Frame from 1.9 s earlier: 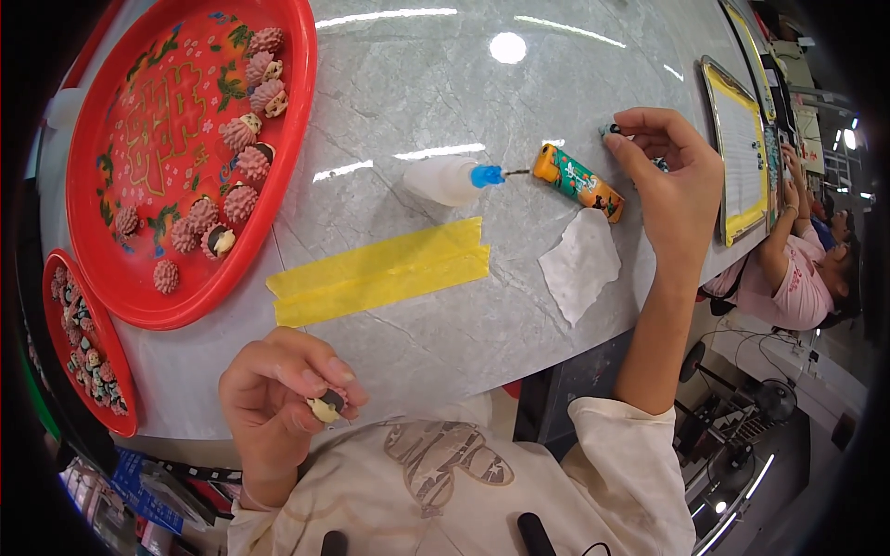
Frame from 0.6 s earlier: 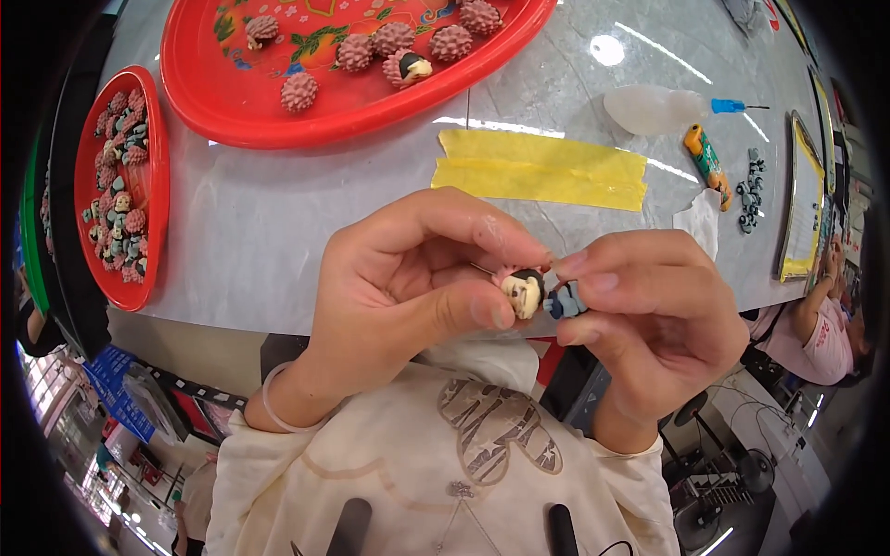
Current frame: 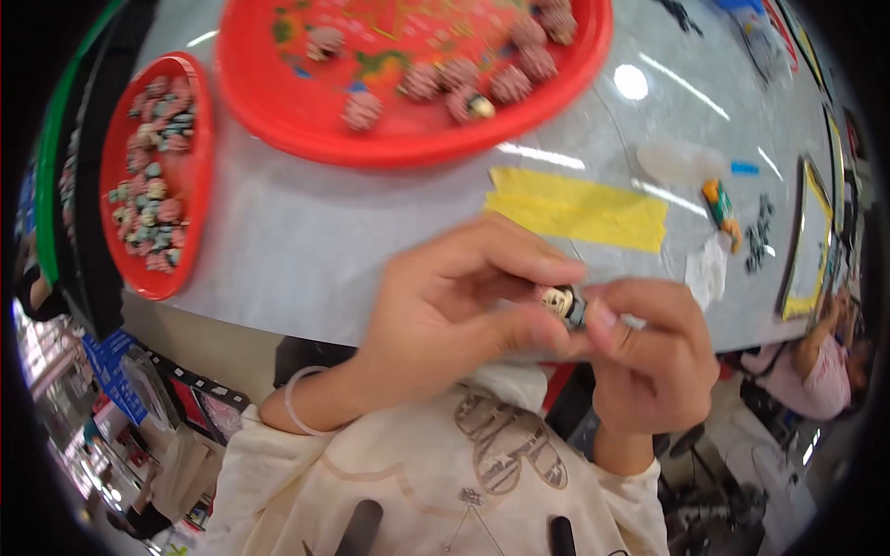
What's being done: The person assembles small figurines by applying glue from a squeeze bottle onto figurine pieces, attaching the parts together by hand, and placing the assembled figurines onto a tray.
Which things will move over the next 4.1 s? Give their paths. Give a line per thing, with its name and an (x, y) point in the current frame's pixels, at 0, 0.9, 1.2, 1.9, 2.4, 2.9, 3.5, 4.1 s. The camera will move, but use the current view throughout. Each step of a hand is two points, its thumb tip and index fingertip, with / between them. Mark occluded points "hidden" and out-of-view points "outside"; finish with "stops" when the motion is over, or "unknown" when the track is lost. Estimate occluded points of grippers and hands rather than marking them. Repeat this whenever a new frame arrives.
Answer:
glue squeeze bottle with blue nozzle: (681, 163) (658, 172) (588, 176) (735, 312) (707, 362) (777, 245) (700, 175) (700, 175)
pink-capped figurine head: (324, 43) (521, 257) (552, 290) (540, 309) (544, 307) (548, 310) (519, 306) (551, 302)
small blue-grey figurine body: hidden hidden hidden hidden hidden hidden (751, 241) (636, 318)
left hand: (569, 342)/(562, 280) (532, 275)/(522, 223) (566, 319)/(556, 274) (526, 326)/(550, 274) (545, 320)/(541, 270) (531, 323)/(549, 272) (537, 315)/(518, 270) (547, 326)/(545, 266)
right hand: (563, 345)/(597, 317) (673, 200)/(690, 144) (613, 225)/(634, 141) (758, 337)/(747, 255) (709, 397)/(754, 315) (762, 267)/(794, 235) (757, 256)/(764, 236) (641, 341)/(661, 304)

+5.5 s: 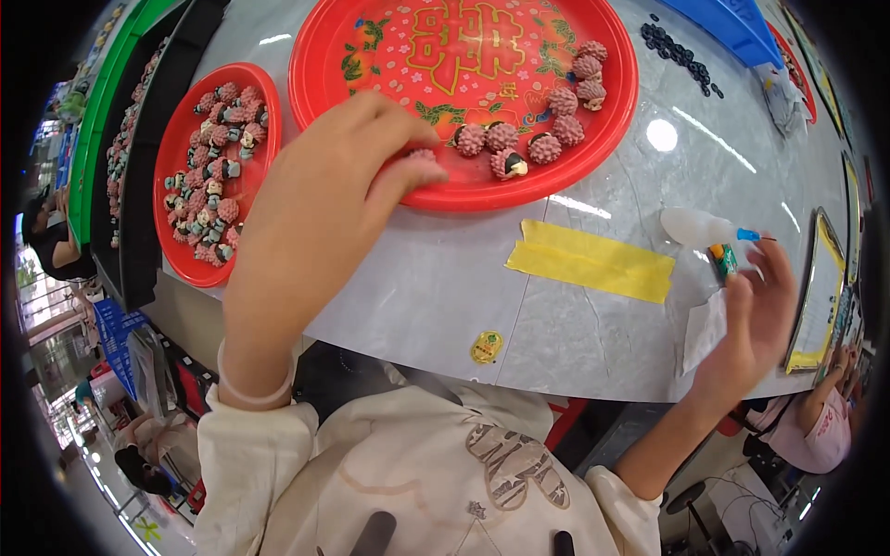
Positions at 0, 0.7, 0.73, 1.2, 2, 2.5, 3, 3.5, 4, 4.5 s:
glue squeeze bottle with blue nozzle: (699, 229) (728, 348) (724, 351) (693, 362) (728, 250) (689, 224) stops
pink-capped figurine head: (421, 160) (549, 318) (549, 320) (552, 326) (564, 334) (571, 332) (565, 331) (563, 340) (566, 349) (312, 228)
small blue-grey figurine body: hidden hidden hidden hidden hidden (762, 302) (743, 341) (643, 351) (583, 359) (308, 244)
left hand: (397, 152)/(413, 139) (555, 328)/(550, 286) (551, 330)/(549, 288) (547, 335)/(549, 296) (545, 344)/(563, 309) (545, 338)/(537, 302) (543, 338)/(545, 297) (561, 347)/(558, 302) (560, 370)/(558, 320) (321, 257)/(362, 217)
right hand: (755, 280)/(767, 251) (733, 378)/(748, 302) (731, 383)/(747, 308) (699, 408)/(719, 332) (722, 270)/(753, 243) (763, 313)/(772, 298) (750, 362)/(750, 335) (643, 376)/(661, 338) (578, 366)/(604, 361) (643, 418)/(671, 364)

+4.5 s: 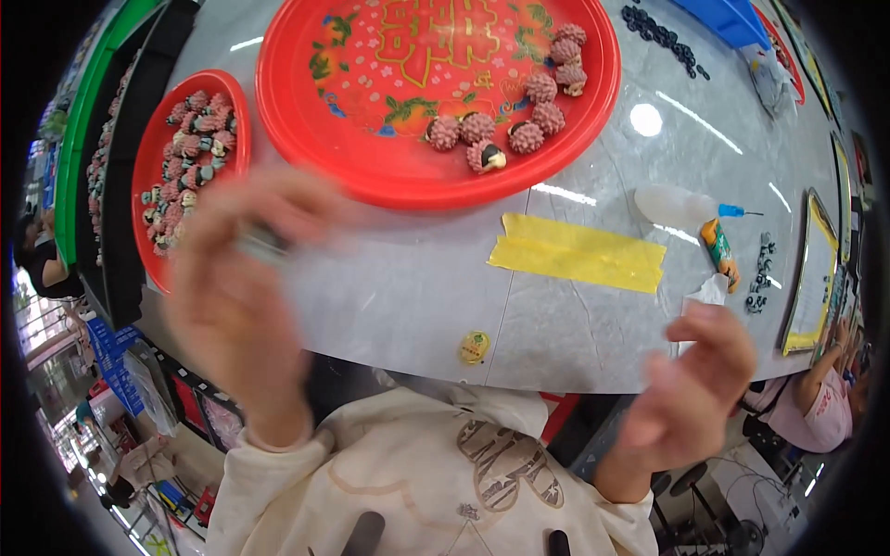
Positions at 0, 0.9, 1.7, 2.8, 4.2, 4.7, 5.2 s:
glue squeeze bottle with blue nozzle: (676, 207) (725, 316) (685, 386) (691, 220) stops
pink-capped figurine head: (442, 132) (527, 311) (548, 323) (534, 321) (545, 331) (546, 330) (541, 318)
small blue-grey figurine body: hidden hidden hidden (755, 273) (614, 340) (577, 346) (565, 333)
left hand: (273, 264)/(323, 216) (528, 325)/(520, 269) (543, 328)/(543, 288) (523, 323)/(519, 289) (537, 333)/(537, 291) (546, 340)/(544, 294) (547, 350)/(545, 293)
right hand: (641, 413)/(667, 354) (744, 337)/(735, 267) (684, 429)/(735, 354) (760, 289)/(764, 278) (612, 366)/(637, 327) (570, 367)/(608, 347) (564, 342)/(585, 332)

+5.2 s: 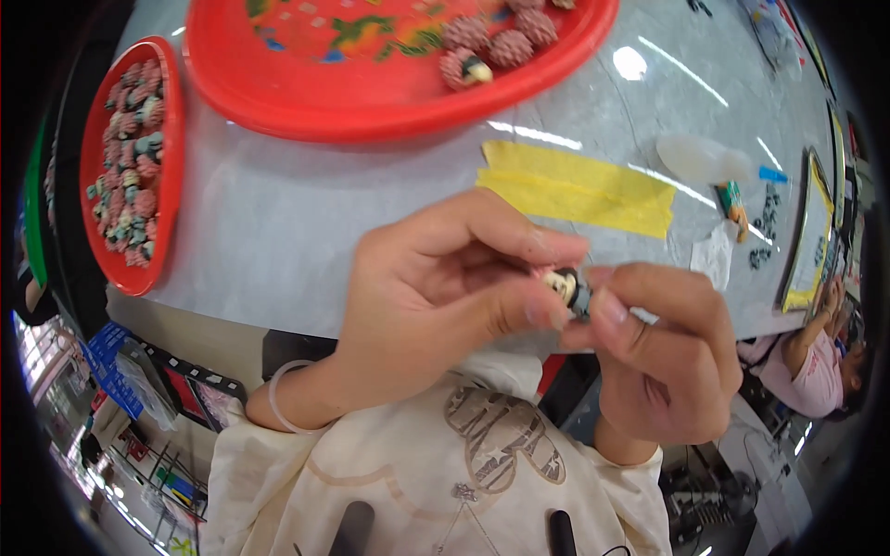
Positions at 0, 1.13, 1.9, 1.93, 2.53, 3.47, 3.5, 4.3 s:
glue squeeze bottle with blue nozzle: (702, 160) (705, 165) (744, 316) (743, 314) (728, 378) (709, 181) stops
pink-capped figurine head: (464, 69) (390, 59) (553, 296) (554, 301) (552, 308) (539, 303) (540, 305) (556, 309)
small blue-grey figurine body: hidden hidden hidden hidden hidden (767, 231) (774, 244) (588, 319)
left hand: (567, 327)/(556, 250) (395, 63)/(393, 57) (559, 322)/(544, 253) (560, 320)/(545, 252) (558, 324)/(552, 269) (540, 321)/(525, 263) (540, 319)/(527, 262) (562, 326)/(541, 256)
right hand: (578, 309)/(609, 300) (713, 187)/(723, 141) (771, 366)/(761, 270) (769, 363)/(757, 267) (685, 456)/(753, 341) (772, 246)/(777, 229) (776, 253)/(778, 233) (581, 343)/(632, 313)

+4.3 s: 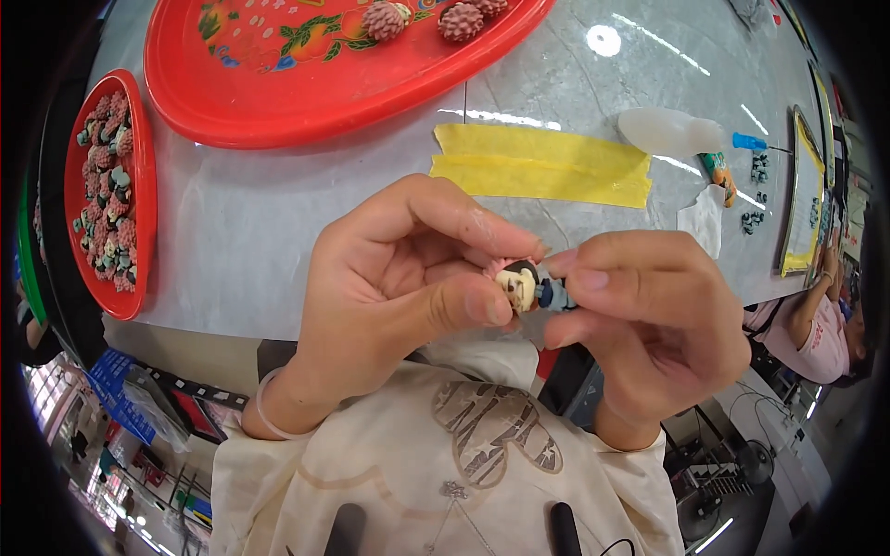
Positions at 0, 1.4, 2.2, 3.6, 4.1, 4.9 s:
glue squeeze bottle with blue nozzle: (670, 133) (703, 166) (732, 270) (649, 125) stops
pink-capped figurine head: (385, 19) (367, 38) (510, 266) (504, 263) (514, 262) (525, 278)
small blue-grey figurine body: hidden hidden hidden hidden (754, 238) (586, 291)
left hand: (514, 303)/(495, 230) (387, 66)/(384, 23) (490, 270)/(495, 205) (462, 264)/(467, 221) (475, 264)/(483, 218) (516, 294)/(500, 221)
right hand: (552, 321)/(602, 281) (724, 174)/(713, 128) (772, 338)/(744, 217) (740, 167)/(756, 152) (778, 244)/(772, 211) (578, 331)/(619, 273)

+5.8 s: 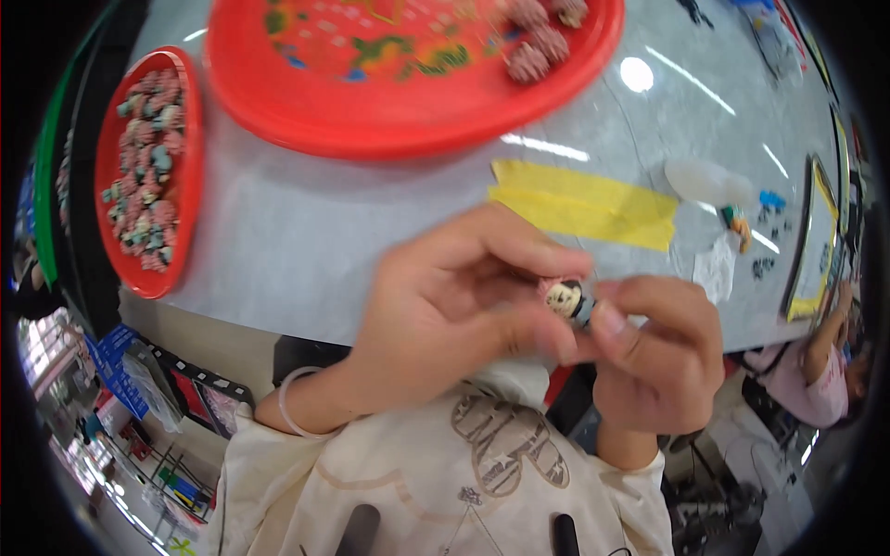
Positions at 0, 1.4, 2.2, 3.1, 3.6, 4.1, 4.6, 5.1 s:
glue squeeze bottle with blue nozzle: (709, 183) (768, 324) (710, 360) (695, 184) stops
pink-capped figurine head: (526, 63) (551, 291) (539, 283) (531, 285) (532, 286) (561, 295) (556, 314) (526, 298)
small blue-grey figurine body: hidden hidden hidden hidden (777, 222) (659, 327) (580, 323) (543, 311)
left hand: (580, 325)/(563, 265) (546, 311)/(543, 252) (535, 285)/(533, 244) (514, 291)/(511, 251) (513, 288)/(504, 251) (553, 307)/(534, 241) (548, 349)/(530, 283) (570, 355)/(542, 264)
right hand: (554, 349)/(605, 319) (760, 360)/(776, 272) (695, 425)/(745, 329) (677, 205)/(704, 165) (776, 236)/(785, 222) (667, 361)/(689, 313) (564, 334)/(614, 328) (563, 351)/(584, 319)

